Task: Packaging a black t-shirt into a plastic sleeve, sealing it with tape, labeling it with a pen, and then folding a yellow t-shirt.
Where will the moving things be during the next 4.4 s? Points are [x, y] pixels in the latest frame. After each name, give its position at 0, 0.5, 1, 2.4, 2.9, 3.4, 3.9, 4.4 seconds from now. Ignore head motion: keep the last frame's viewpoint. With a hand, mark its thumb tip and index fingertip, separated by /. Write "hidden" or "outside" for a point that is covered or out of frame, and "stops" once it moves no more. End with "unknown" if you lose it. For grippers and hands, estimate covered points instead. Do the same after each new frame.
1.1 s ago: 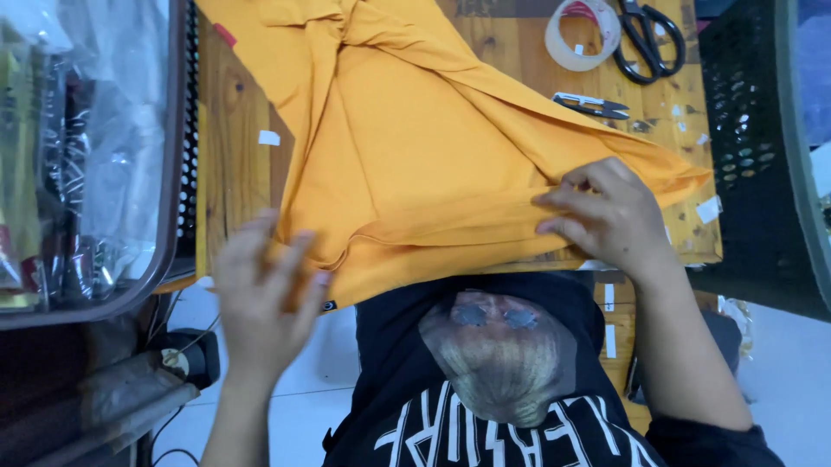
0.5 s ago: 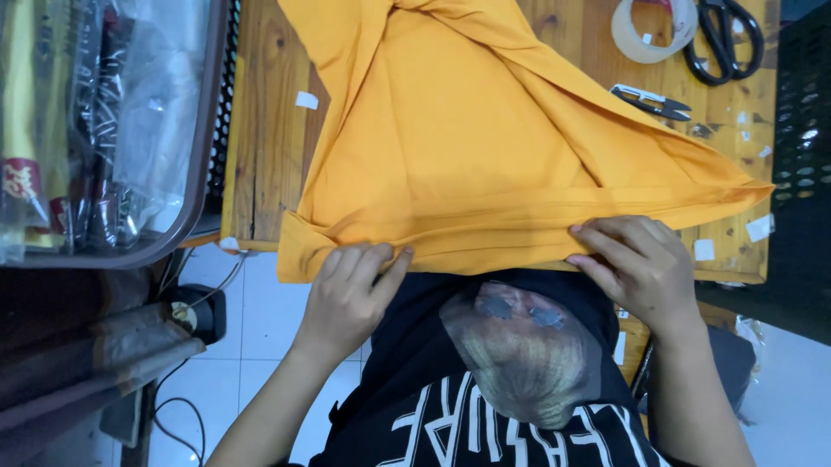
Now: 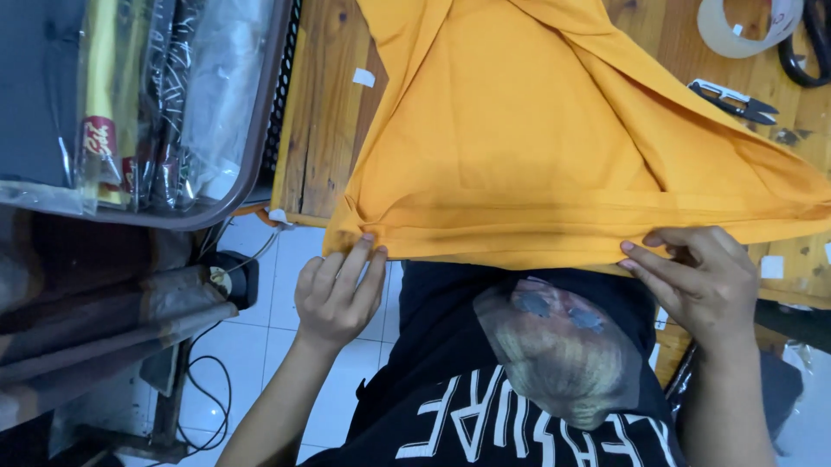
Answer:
yellow t-shirt: [519, 130] [531, 128] [530, 126] [520, 116] [535, 109] [529, 93] [538, 104] [540, 133]
left hand: [377, 256]/[384, 253] [394, 269]/[395, 261] [400, 291]/[395, 290] [630, 198]/[640, 206] [574, 153]/[579, 164] [471, 91]/[480, 100] [556, 142]/[540, 66] [478, 236]/[470, 210]
right hand: [625, 261]/[624, 253] [756, 256]/[734, 283] outside/[823, 229] [797, 235]/[769, 235] [777, 242]/[713, 227] [651, 251]/[655, 217] [732, 237]/[722, 218] outside

